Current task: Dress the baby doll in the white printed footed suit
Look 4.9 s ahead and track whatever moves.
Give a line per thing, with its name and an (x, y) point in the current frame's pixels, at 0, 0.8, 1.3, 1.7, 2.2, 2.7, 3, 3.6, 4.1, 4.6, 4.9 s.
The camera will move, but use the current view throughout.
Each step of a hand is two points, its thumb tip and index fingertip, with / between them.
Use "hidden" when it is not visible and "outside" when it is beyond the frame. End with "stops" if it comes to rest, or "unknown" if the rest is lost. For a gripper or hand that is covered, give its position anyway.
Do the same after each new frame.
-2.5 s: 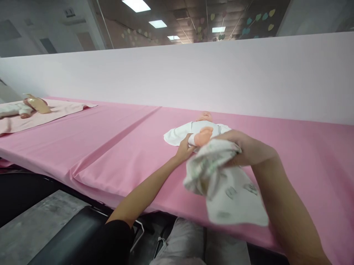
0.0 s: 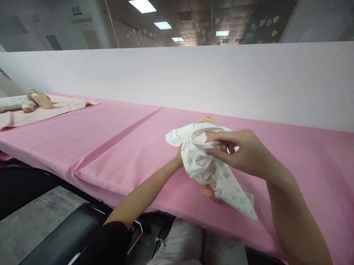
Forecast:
white printed baby pants: (210, 166) (210, 170) (208, 175) (209, 176) (209, 173) (212, 175) (216, 179) (215, 176) (214, 174) (215, 177) (214, 178)
right hand: (210, 148)/(207, 147) (199, 145)/(193, 126) (185, 159)/(183, 141) (186, 166)/(180, 151) (214, 160)/(217, 150) (214, 163)/(216, 161) (214, 164)/(220, 167) (216, 152)/(212, 157) (212, 157)/(207, 157) (215, 156)/(210, 155) (214, 159)/(209, 159)

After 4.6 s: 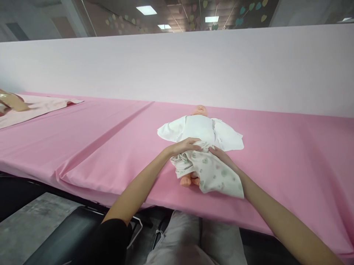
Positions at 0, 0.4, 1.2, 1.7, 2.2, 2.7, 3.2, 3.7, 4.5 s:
white printed baby pants: (207, 168) (207, 169) (204, 167) (207, 169) (200, 162) (200, 160) stops
left hand: (202, 150)/(202, 149) (199, 145)/(201, 145) (198, 143)/(202, 141) (205, 156)/(206, 152) (203, 147)/(205, 143) (201, 148)/(204, 141) (200, 142)/(202, 140) (200, 148)/(203, 135) (202, 149)/(205, 135)
right hand: (206, 147)/(202, 147) (205, 150)/(201, 151) (201, 158)/(198, 150) (209, 150)/(202, 149) unknown

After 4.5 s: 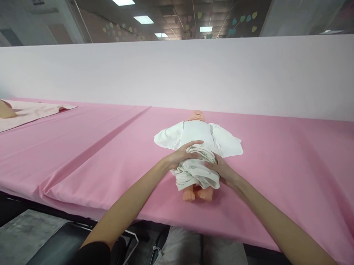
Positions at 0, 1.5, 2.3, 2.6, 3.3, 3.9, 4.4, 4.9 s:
white printed baby pants: (197, 169) (195, 166) (197, 170) (201, 172) (207, 167) (209, 168) (215, 168) (211, 168)
left hand: (202, 157)/(204, 142) (197, 152)/(202, 144) (199, 160)/(204, 151) (205, 161)/(209, 150) (206, 157)/(201, 142) (204, 168)/(205, 167) (213, 173)/(214, 171) (209, 171)/(206, 170)
right hand: (203, 160)/(200, 151) (201, 181)/(206, 186) (213, 155)/(218, 158) (208, 158)/(212, 156) (220, 149)/(208, 153) (221, 150)/(209, 153) (220, 150)/(209, 155) (222, 148)/(210, 153)

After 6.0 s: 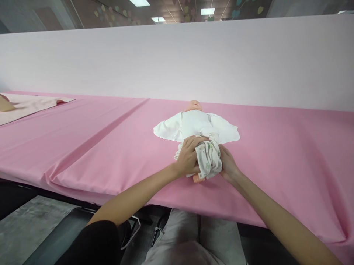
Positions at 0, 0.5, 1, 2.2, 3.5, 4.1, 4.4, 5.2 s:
white printed baby pants: (207, 158) (205, 152) (206, 154) (209, 153) (209, 151) stops
left hand: (212, 164)/(211, 148) (206, 156)/(208, 147) (208, 160)/(209, 150) (208, 156)/(212, 145) (199, 155)/(213, 146) (198, 155)/(209, 139) (197, 153)/(207, 141) (197, 146)/(206, 141)
right hand: (213, 143)/(211, 147) (199, 162)/(212, 137) (212, 155)/(210, 154) (209, 150)/(212, 138) (216, 149)/(213, 145) (210, 149)/(208, 148) (212, 146)/(210, 146) (211, 147)/(207, 139)

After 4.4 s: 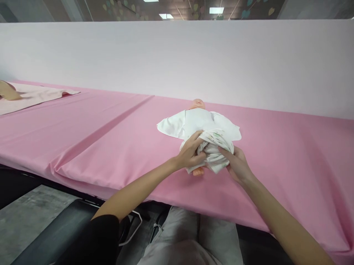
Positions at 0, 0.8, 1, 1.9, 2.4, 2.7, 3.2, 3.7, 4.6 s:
left hand: (202, 152)/(213, 141) (203, 145)/(212, 141) (207, 147)/(213, 141) (217, 161)/(216, 140) (214, 157)/(214, 144) (213, 159)/(215, 146) (214, 159)/(217, 145) (210, 154)/(215, 148) (206, 142)/(208, 144)
right hand: (218, 147)/(215, 147) (217, 148)/(212, 139) (214, 151)/(212, 142) (218, 155)/(214, 143) (216, 153)/(213, 144) (212, 154)/(212, 144) (214, 161)/(212, 144) (214, 153)/(216, 140) (226, 145)/(223, 145)

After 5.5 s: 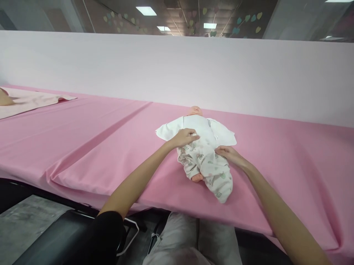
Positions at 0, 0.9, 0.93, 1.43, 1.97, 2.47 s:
white printed baby pants: (207, 163) (204, 157) stops
left hand: (200, 137)/(192, 139) (187, 132)/(186, 133) (187, 131)/(186, 132) (187, 127)/(184, 132) (184, 148)/(187, 138) (183, 143)/(180, 142)
right hand: (214, 150)/(215, 155) (206, 128)/(210, 133) (206, 128)/(211, 133) (208, 128)/(214, 136) (214, 148)/(208, 141) (207, 141)/(208, 140)

